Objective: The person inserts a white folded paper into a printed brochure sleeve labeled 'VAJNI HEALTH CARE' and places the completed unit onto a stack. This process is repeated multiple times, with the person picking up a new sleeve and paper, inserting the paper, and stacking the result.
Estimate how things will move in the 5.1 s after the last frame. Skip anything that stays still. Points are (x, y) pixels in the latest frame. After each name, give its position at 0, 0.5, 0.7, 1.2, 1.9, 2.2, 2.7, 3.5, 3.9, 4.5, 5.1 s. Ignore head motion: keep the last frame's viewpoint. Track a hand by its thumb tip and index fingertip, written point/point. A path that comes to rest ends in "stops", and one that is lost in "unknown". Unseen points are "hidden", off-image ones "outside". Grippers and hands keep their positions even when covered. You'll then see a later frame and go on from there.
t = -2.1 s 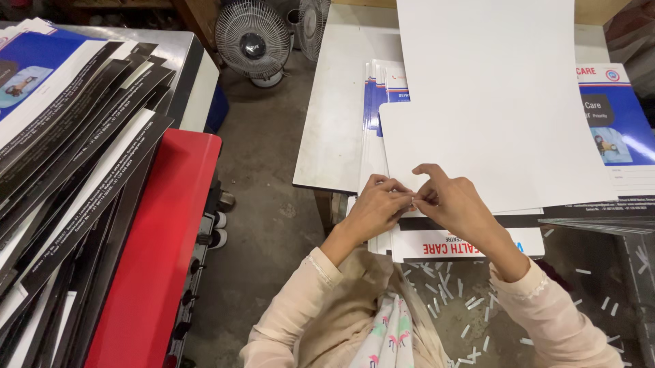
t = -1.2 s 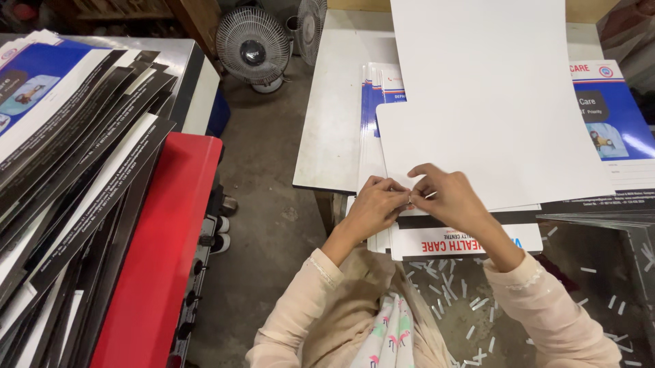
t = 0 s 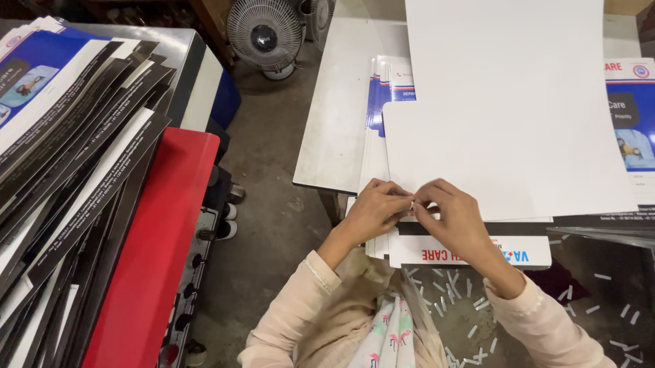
printed health care folder: (507, 112) (499, 116) (481, 108) (378, 127) (379, 124) (371, 120) (378, 132) (415, 145) (408, 147) (164, 104) outside
left hand: (406, 215)/(413, 205) (417, 216)/(420, 209) (432, 226)/(430, 223) (421, 226)/(409, 196) (420, 194)/(402, 155) (420, 195)/(401, 147) (418, 198)/(412, 151) (452, 262)/(449, 207) (424, 249)/(432, 197) (141, 148)/(166, 112) (28, 330)/(41, 273)

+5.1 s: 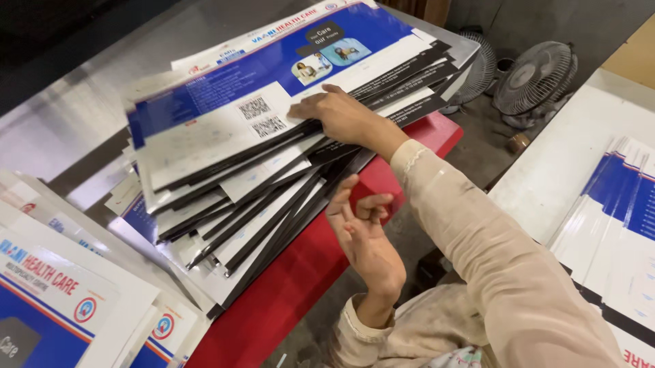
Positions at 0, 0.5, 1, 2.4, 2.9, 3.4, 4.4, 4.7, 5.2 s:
printed health care folder: (281, 87) (509, 71) stops
printed health care folder: (619, 225) (619, 225) outside outside hidden outside outside outside hidden
left hand: (347, 221)/(348, 185) (464, 244)/(451, 218) outside outside outside (560, 271)/(597, 271) (638, 286)/(644, 250) (577, 266)/(590, 231) outside
right hand: (332, 121)/(286, 113) (590, 316)/(616, 243) outside unknown

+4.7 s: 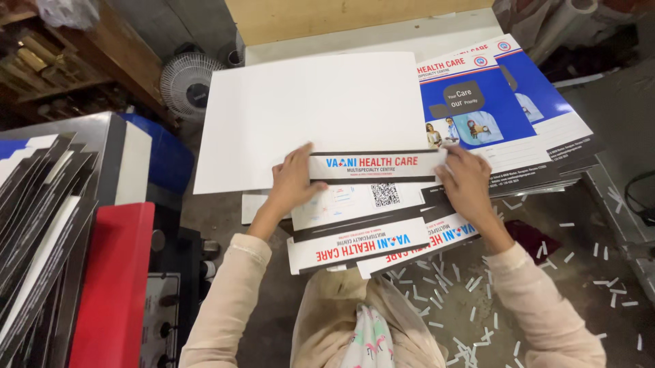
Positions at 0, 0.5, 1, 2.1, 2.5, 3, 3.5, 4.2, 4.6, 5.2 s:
printed health care folder: (315, 121) (455, 124) (402, 98) (408, 98) (408, 96) (406, 97) (411, 98) (352, 108) (301, 135) (297, 135)
left hand: (324, 181)/(311, 151) (328, 128)/(319, 119) (364, 211)/(360, 202) (357, 201)/(360, 194) (361, 203)/(366, 193) (361, 202)/(365, 194) (361, 201)/(362, 199) (392, 217)/(377, 218) (349, 191)/(327, 176) (336, 173)/(314, 148)
right hand: (438, 166)/(445, 154) (403, 274)/(392, 269) (374, 206)/(367, 200) (363, 196)/(361, 175) (357, 195)/(353, 167) (359, 193)/(357, 164) (404, 181)/(406, 164) (409, 213)/(404, 205) (432, 188)/(436, 186) (336, 212)/(328, 175)

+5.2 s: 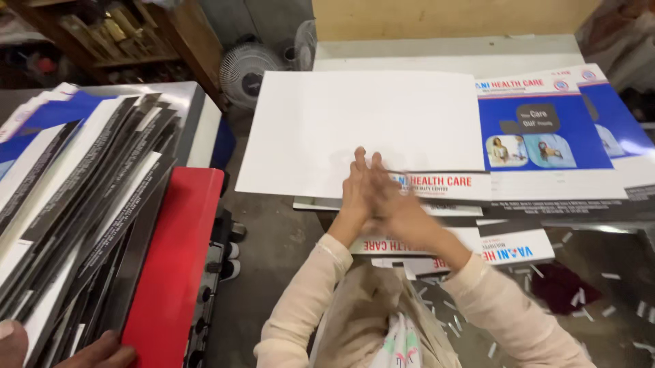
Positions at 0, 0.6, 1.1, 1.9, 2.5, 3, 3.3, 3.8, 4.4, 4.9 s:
printed health care folder: (363, 133) (366, 128) (375, 117) (401, 138) (420, 140) (192, 98) (45, 198) (75, 234) stops
printed health care folder: (507, 153) (507, 153) (548, 175) (557, 216) (399, 184) (399, 184) (399, 184) (399, 184) (463, 185) (524, 80)
left hand: (391, 176)/(373, 149) (452, 193)/(455, 166) (409, 175)/(403, 148) (449, 216)/(443, 181) (449, 246)/(456, 200) (117, 194)/(129, 166) (8, 338)/(15, 296) (265, 261)/(245, 229) (366, 238)/(367, 217) (451, 136)/(479, 97)
right hand: (385, 215)/(384, 177) (517, 142)/(518, 96) (443, 202)/(453, 155) (457, 259)/(467, 213) (486, 242)/(484, 229) (304, 230)/(282, 192) (131, 220)/(81, 221) (298, 223)/(273, 174) (405, 246)/(402, 217) (427, 235)/(423, 216)

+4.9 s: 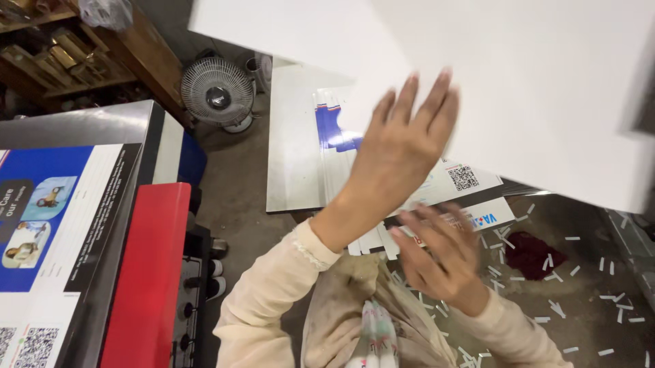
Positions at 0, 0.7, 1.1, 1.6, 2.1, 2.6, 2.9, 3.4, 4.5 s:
printed health care folder: (471, 77) (354, 125) (357, 128) (449, 150) (421, 113) (408, 119) (405, 121) (406, 122) (395, 130)
left hand: (414, 134)/(435, 95) (391, 171)/(380, 147) (367, 177)/(350, 150) (352, 148)/(358, 130) (372, 223)/(370, 207) (361, 227)/(352, 206) (363, 228)/(344, 201) (366, 225)/(347, 199) (357, 245)/(350, 230)
right hand: (404, 230)/(397, 212) (422, 174)/(413, 146) (472, 183)/(489, 159) (492, 252)/(490, 250) (377, 222)/(379, 214) (373, 224)/(372, 214) (383, 225)/(376, 218) (386, 220)/(377, 217) (552, 238)/(549, 226)

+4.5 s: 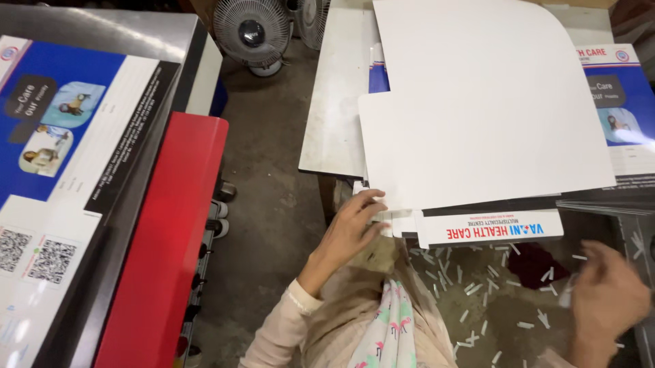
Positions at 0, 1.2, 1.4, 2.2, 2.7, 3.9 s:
printed health care folder: (481, 107) (509, 137) (514, 150) (371, 100) (373, 106) (368, 108)
left hand: (384, 223)/(381, 206) (483, 260)/(478, 241) (442, 272)/(475, 200) (393, 156)/(378, 131) (415, 166)/(422, 139) (464, 191)/(456, 152)
right hand: (586, 259)/(587, 245) (510, 244)/(502, 245) (543, 266)/(535, 268) (502, 173)/(503, 175) (501, 173)/(523, 160) (462, 142)/(477, 107)

